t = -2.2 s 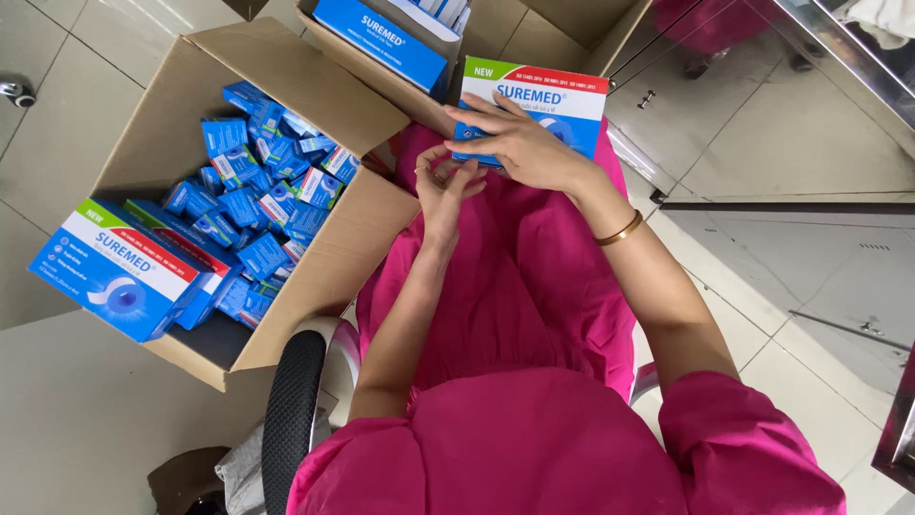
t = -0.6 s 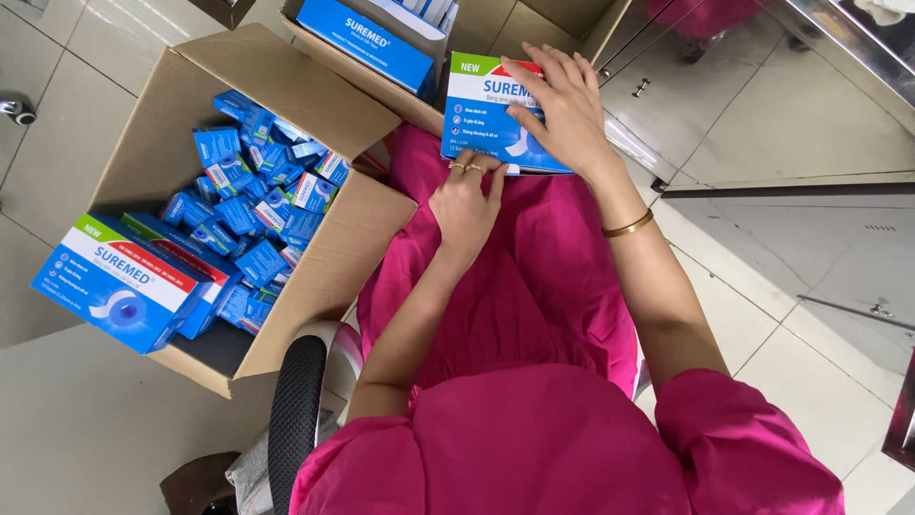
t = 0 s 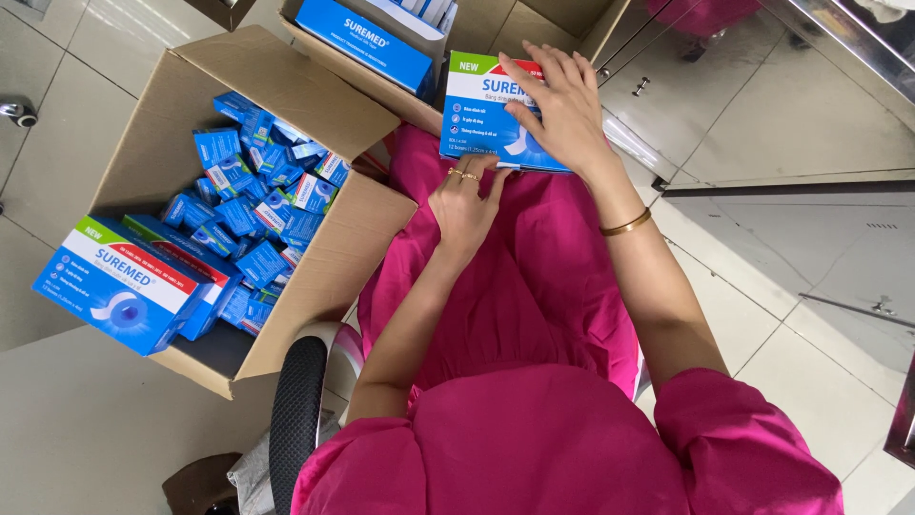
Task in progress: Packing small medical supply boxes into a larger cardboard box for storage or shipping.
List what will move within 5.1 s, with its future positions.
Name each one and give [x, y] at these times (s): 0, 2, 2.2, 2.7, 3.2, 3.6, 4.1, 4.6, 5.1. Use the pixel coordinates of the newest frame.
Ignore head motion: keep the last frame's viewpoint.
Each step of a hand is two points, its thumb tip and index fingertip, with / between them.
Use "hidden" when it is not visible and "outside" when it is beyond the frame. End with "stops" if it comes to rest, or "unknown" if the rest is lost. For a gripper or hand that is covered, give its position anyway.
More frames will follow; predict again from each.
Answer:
large blue Suremed carton: [512, 113] outside stops
large blue Suremed carton: [120, 285] [120, 285] [120, 285] [112, 279] [160, 231] [161, 209] [402, 115] [521, 122] [519, 123]
left hand: [506, 168]/[493, 160] [410, 183]/[405, 178] [301, 196]/[277, 199] [153, 286]/[92, 340] [215, 248]/[145, 283] [176, 243]/[157, 247] [412, 182]/[385, 160] [458, 140]/[432, 109] [424, 132]/[444, 111]

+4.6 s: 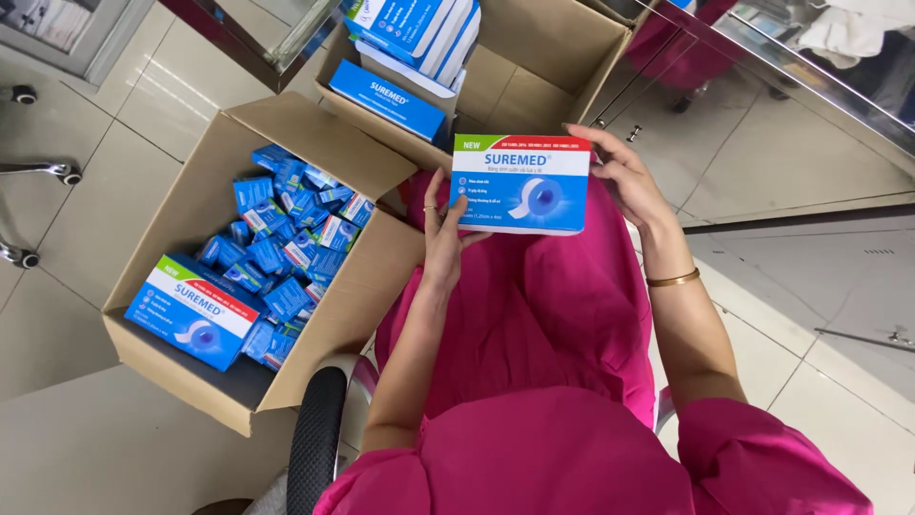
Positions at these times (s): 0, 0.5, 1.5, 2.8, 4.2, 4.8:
large blue Suremed carton: [519, 183] [517, 183] [490, 160] [528, 153] [514, 154] [523, 150]
left hand: [463, 199]/[439, 172] [432, 194]/[449, 173] [462, 193]/[426, 176] [531, 212]/[521, 202] [345, 242]/[322, 225] [469, 148]/[449, 124]
right hand: [588, 169]/[571, 131] [569, 161]/[563, 139] [516, 179]/[536, 118] [605, 173]/[592, 175] [590, 177]/[575, 180] [583, 185]/[578, 179]

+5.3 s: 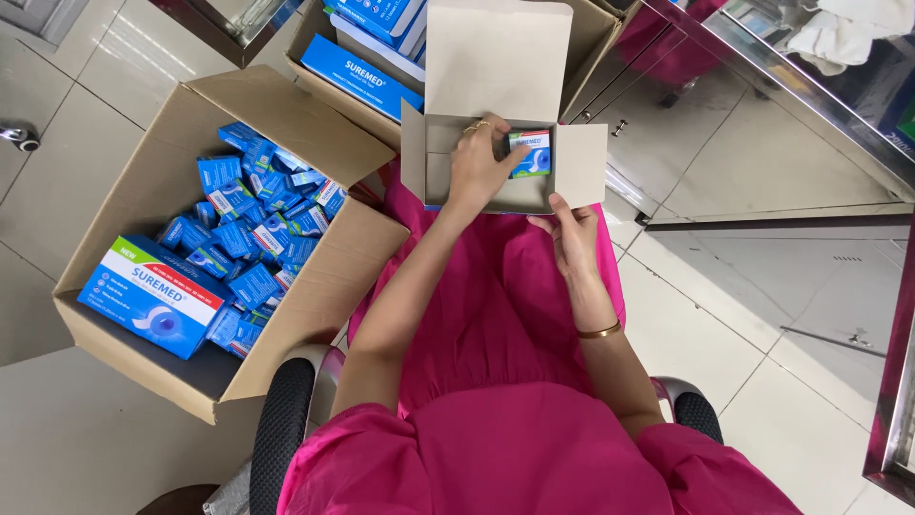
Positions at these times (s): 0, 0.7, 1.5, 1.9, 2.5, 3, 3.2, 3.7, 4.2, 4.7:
small blue Suremed box: hidden hidden hidden [224, 188] [506, 193] [526, 192] [523, 194] stops
left hand: [525, 149]/[504, 132] [471, 168]/[453, 141] [275, 259]/[244, 245] [222, 195]/[202, 193] [503, 175]/[498, 166] [503, 180]/[503, 159] [495, 183]/[496, 159] [239, 198]/[181, 201] [237, 220]/[169, 216] [408, 242]/[369, 188]
right hand: [556, 194]/[551, 188] [552, 197]/[549, 191] [548, 194]/[545, 190] [553, 196]/[551, 186] [554, 192]/[550, 186] [553, 192]/[548, 185] [553, 193]/[549, 184] [590, 194]/[600, 170] [618, 199]/[654, 169] [451, 245]/[440, 181]

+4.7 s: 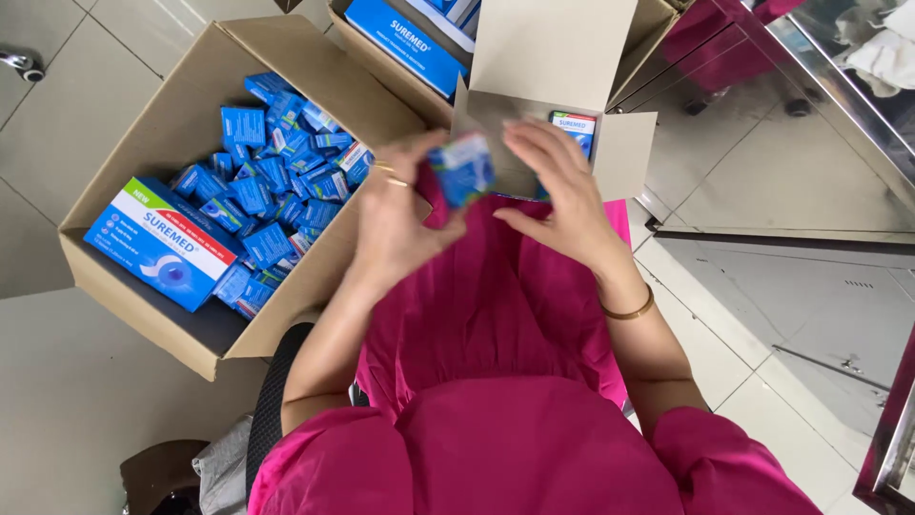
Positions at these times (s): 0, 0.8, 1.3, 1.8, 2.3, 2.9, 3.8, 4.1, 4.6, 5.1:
small blue Suremed box: [462, 170] [526, 134] [530, 126] [536, 117] stops
small blue Suremed box: hidden hidden hidden hidden hidden [300, 106] [509, 146] [504, 154] [519, 162] [518, 165]
left hand: [457, 202]/[433, 136] [477, 174]/[465, 130] [460, 163]/[419, 114] [340, 164]/[322, 151] [362, 172]/[346, 156] [286, 116]/[274, 106] [477, 133]/[454, 96] [464, 130]/[453, 100] [454, 128]/[446, 102] [419, 115]/[393, 88]
right hand: [500, 212]/[507, 140] [524, 164]/[531, 111] [529, 155]/[539, 145] [538, 169]/[544, 161] [539, 173]/[543, 164] [533, 173]/[543, 152] [499, 175]/[495, 134] [493, 186]/[484, 145] [492, 188]/[502, 163] [502, 193]/[508, 157]

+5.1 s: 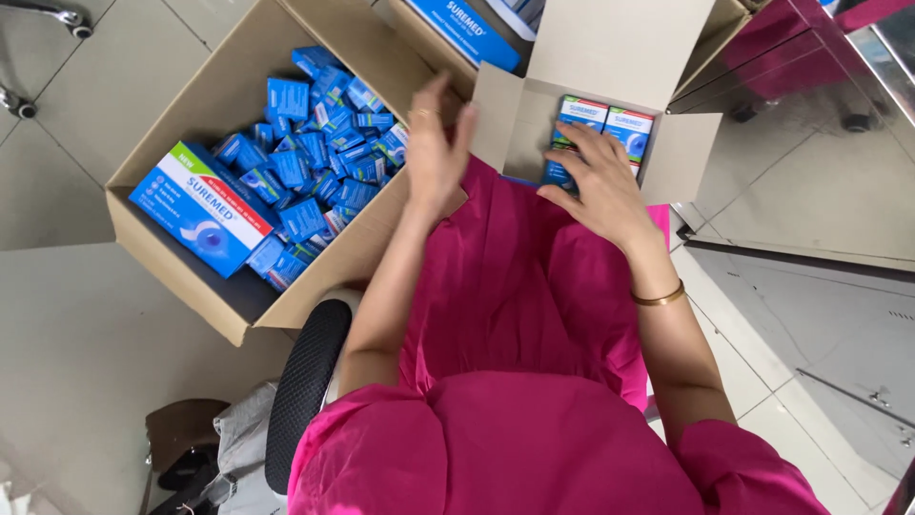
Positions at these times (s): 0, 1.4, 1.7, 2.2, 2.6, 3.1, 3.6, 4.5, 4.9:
small blue Suremed box: hidden [387, 108] [503, 152] [563, 124] [530, 153] [522, 154] stops
left hand: [461, 108]/[437, 78] [375, 103]/[362, 90] [495, 162]/[478, 133] [477, 148]/[452, 127] [505, 165]/[489, 148] [490, 147]/[492, 141] [460, 143]/[455, 129] [288, 221]/[288, 201] [380, 181]/[379, 176]
right hand: [540, 195]/[549, 158] [527, 199]/[537, 149] [513, 194]/[546, 134] [569, 131]/[584, 90] [534, 120]/[535, 104] [526, 139]/[528, 134] [542, 157]/[543, 140] [548, 162]/[547, 149] [513, 188]/[516, 159]

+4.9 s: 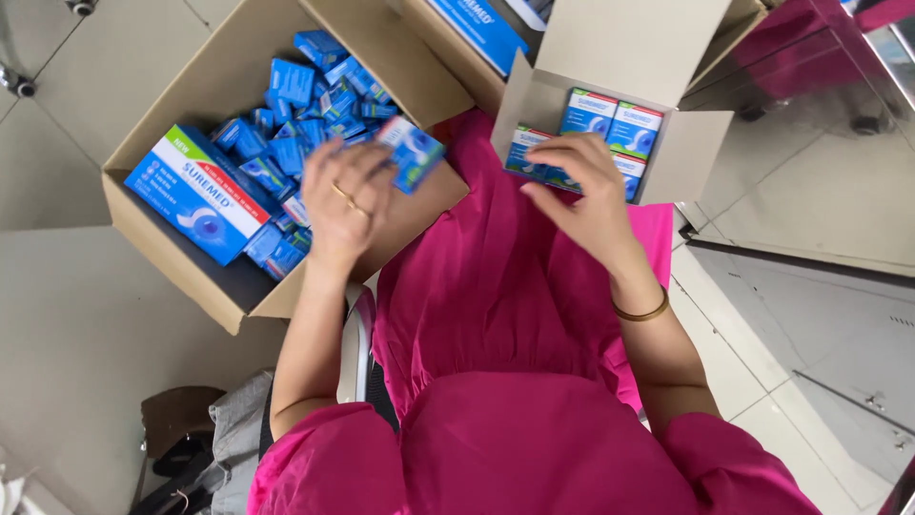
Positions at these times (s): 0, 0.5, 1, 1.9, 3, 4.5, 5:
small blue Suremed box: [409, 153] [550, 174] [552, 107] [546, 102] [560, 98] stops
left hand: [389, 173]/[389, 168] [517, 210]/[519, 183] [520, 142]/[504, 107] [504, 133]/[496, 106] [362, 81]/[323, 89] [635, 155]/[655, 114] [638, 152]/[653, 127]
right hand: [527, 187]/[532, 158] [542, 204]/[539, 140] [540, 139]/[557, 77] [536, 135]/[548, 90] [684, 178]/[734, 151] [667, 180]/[665, 178] [662, 180]/[661, 177]

